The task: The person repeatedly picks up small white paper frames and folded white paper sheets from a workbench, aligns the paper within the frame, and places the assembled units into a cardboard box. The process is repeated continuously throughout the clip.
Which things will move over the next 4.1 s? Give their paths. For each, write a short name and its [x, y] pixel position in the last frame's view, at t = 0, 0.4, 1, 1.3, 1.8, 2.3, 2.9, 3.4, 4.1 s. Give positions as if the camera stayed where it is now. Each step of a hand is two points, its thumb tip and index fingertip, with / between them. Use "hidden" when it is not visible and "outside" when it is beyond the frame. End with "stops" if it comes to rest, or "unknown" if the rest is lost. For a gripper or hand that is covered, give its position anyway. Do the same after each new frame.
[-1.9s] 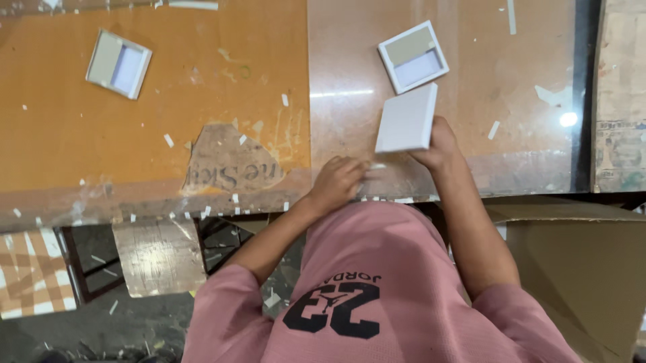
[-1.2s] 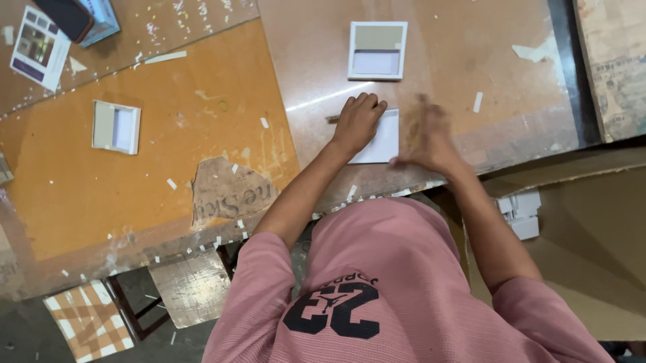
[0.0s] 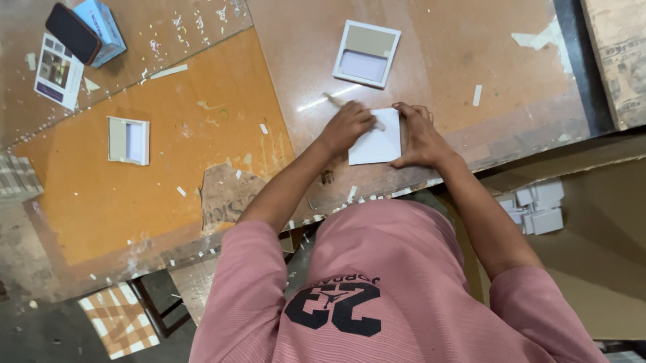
small white paper frame tray: [376, 137] [373, 133] [366, 131] [397, 131] [557, 202] [494, 219] hidden hidden hidden
small white paper frame tray: [366, 53] [366, 53] [366, 53] [366, 53] [366, 53] [366, 53] [373, 53] [382, 129] [386, 130]
flat pale smoothing stick: [353, 111] [371, 152] [363, 144] [341, 168] [314, 164] [310, 161] [317, 164] [323, 131] [332, 167]
left hand: [368, 129]/[374, 122] [374, 168]/[371, 152] [383, 155]/[389, 147] [338, 174]/[346, 165] [331, 171]/[335, 162] [326, 168]/[329, 158] [331, 173]/[333, 157] [336, 132]/[345, 117] [347, 167]/[354, 155]
right hand: [393, 166]/[397, 105] [390, 165]/[398, 106] [390, 163]/[390, 106] [408, 167]/[431, 113] [535, 202]/[565, 218] [516, 208]/[502, 225] [331, 73]/[344, 54] [359, 152]/[371, 142] [371, 166]/[372, 146]

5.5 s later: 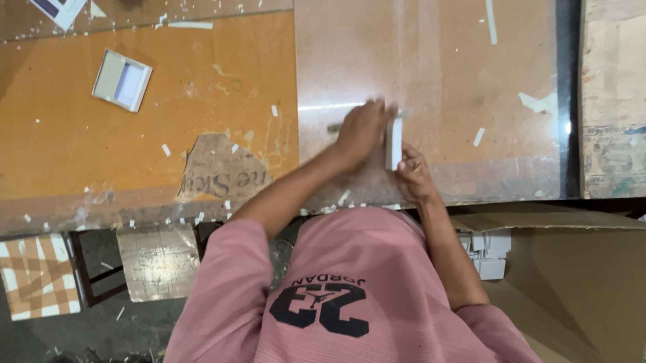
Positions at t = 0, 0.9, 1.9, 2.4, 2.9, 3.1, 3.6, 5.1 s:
small white paper frame tray: [395, 142] [404, 139] [426, 136] [422, 142] [427, 148] [430, 145] [410, 143] [387, 173]
flat pale smoothing stick: [348, 125] [370, 136] [436, 162] [369, 140] [411, 102] [377, 131] hidden hidden
left hand: [390, 120]/[389, 116] [381, 140]/[394, 132] [432, 167]/[434, 163] [378, 164]/[385, 162] [421, 126]/[428, 124] [394, 146]/[402, 138] [402, 183]/[406, 179] [372, 169]/[396, 154]
right hand: [398, 168]/[390, 144] [430, 142]/[425, 140] [396, 171]/[460, 158] [395, 176]/[443, 149] [400, 174]/[450, 148] [399, 172]/[449, 150] [406, 179]/[424, 148] [391, 153]/[375, 156]

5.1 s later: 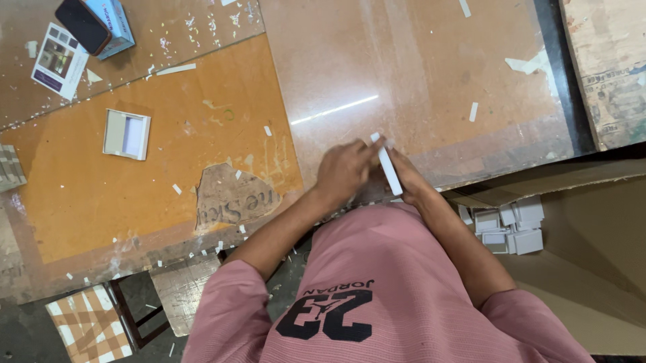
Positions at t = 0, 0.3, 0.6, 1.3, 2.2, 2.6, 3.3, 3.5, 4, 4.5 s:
small white paper frame tray: [387, 164] [400, 138] [392, 122] [405, 149] [396, 143] [382, 154] [380, 154] [373, 147] [363, 163] [362, 151]
flat pale smoothing stick: hidden [371, 170] [374, 130] [389, 127] [386, 174] [388, 166] [385, 193] [365, 164] [365, 143] [350, 130]
left hand: [369, 164]/[388, 144] [360, 181]/[374, 167] [370, 139]/[371, 118] [378, 139]/[390, 118] [370, 185]/[388, 170] [368, 168]/[390, 154] [368, 203]/[387, 192] [348, 179]/[363, 162] [359, 149]/[363, 134] [349, 136]/[348, 127]
right hand: [390, 144]/[377, 150] [406, 135]/[434, 115] [385, 150]/[398, 135] [419, 138]/[395, 139] [410, 131]/[393, 138] [394, 135]/[378, 158] [388, 134]/[375, 141] [370, 159]/[372, 154] [375, 155]/[360, 168] [370, 140]/[363, 136]

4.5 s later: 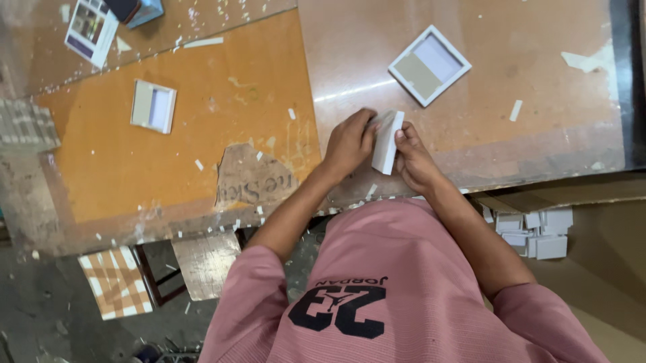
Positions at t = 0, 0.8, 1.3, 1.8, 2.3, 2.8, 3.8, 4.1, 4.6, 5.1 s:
small white paper frame tray: [387, 142] [372, 143] [380, 146] [367, 162] [369, 156] [365, 147] [376, 142] [388, 140] [389, 154] [392, 155]
flat pale smoothing stick: [376, 121] [374, 128] [352, 202] [357, 127] [355, 130] [368, 175] [360, 170] [356, 140] [364, 130] [384, 187]
left hand: [374, 127]/[374, 117] [354, 137]/[376, 126] [335, 205]/[352, 195] [348, 137]/[355, 117] [348, 142]/[354, 124] [350, 177]/[362, 161] [368, 173]/[367, 160] [351, 143]/[355, 132] [355, 132]/[362, 114] [376, 190]/[386, 180]
right hand: [397, 132]/[389, 126] [377, 146]/[374, 122] [389, 142]/[376, 136] [381, 158]/[371, 166] [377, 153]/[370, 163] [396, 145]/[362, 155] [385, 142]/[373, 146] [398, 128]/[386, 136] [392, 136]/[381, 149] [400, 132]/[387, 146]

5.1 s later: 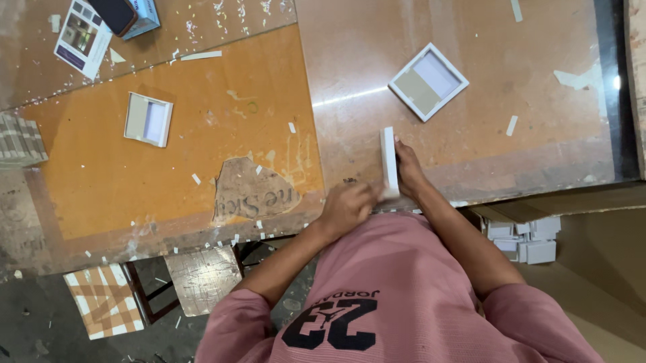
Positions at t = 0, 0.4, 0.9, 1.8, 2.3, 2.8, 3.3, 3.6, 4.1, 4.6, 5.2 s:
small white paper frame tray: [389, 161] [387, 163] [388, 163] [395, 131] [410, 130] [385, 147] [383, 145] [384, 148] [395, 157] [617, 270] [539, 256]
small white paper frame tray: [428, 82] [428, 82] [428, 82] [428, 82] [428, 82] [428, 82] [428, 82] [428, 82] [428, 82] [428, 82] [392, 124]
flat pale smoothing stick: [385, 194] [378, 147] [393, 170] [390, 140] [363, 134] [331, 162] [324, 157] [361, 180] [379, 154] [352, 151] [338, 144]
left hand: [376, 197]/[386, 187] [374, 153]/[382, 143] [374, 177]/[382, 168] [386, 156]/[386, 133] [362, 145]/[357, 125] [329, 148]/[326, 137] [356, 146]/[363, 134] [350, 187]/[359, 176] [372, 152]/[381, 144] [346, 160]/[347, 152] [337, 148]/[337, 133]
right hand: [397, 139]/[384, 153] [391, 151]/[379, 161] [396, 154]/[386, 167] [448, 114]/[409, 114] [449, 114]/[406, 116] [374, 184]/[380, 143] [374, 181]/[373, 147] [380, 184]/[373, 151] [397, 190]/[384, 161] [523, 222]/[557, 211] [393, 102]/[392, 103]

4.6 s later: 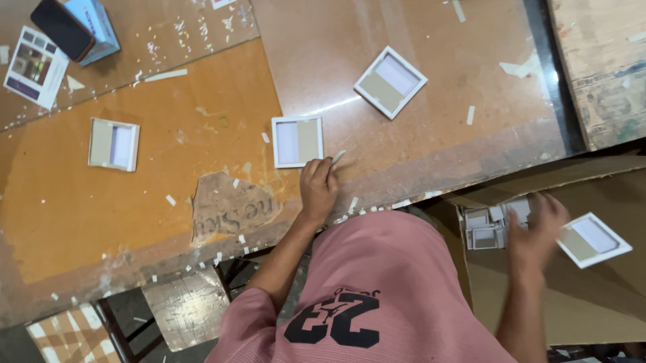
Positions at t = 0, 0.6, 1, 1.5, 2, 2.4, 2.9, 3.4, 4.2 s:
small white paper frame tray: [593, 240] [522, 237] [484, 236] stops
small white paper frame tray: [390, 82] [373, 128] [378, 162] [381, 164] [356, 148] [358, 156] [351, 148] [349, 160] [358, 154]
flat pale smoothing stick: [335, 159] [322, 154] [385, 180] [356, 141] [364, 151] [349, 133] [331, 111] [360, 162] [377, 166]
left hand: [331, 169]/[331, 161] [322, 157]/[320, 143] [361, 186]/[381, 165] [342, 155]/[347, 129] [359, 166]/[361, 150] [340, 153]/[345, 129] [329, 127]/[327, 114] [355, 174]/[354, 158] [356, 164]/[365, 146]
right hand: [503, 209]/[531, 194] [369, 109]/[368, 110] [382, 144]/[370, 139] [382, 162]/[370, 146] [374, 162]/[370, 166] [369, 173]/[359, 164] [370, 164]/[361, 146] [358, 175]/[349, 171] [366, 178]/[360, 157]

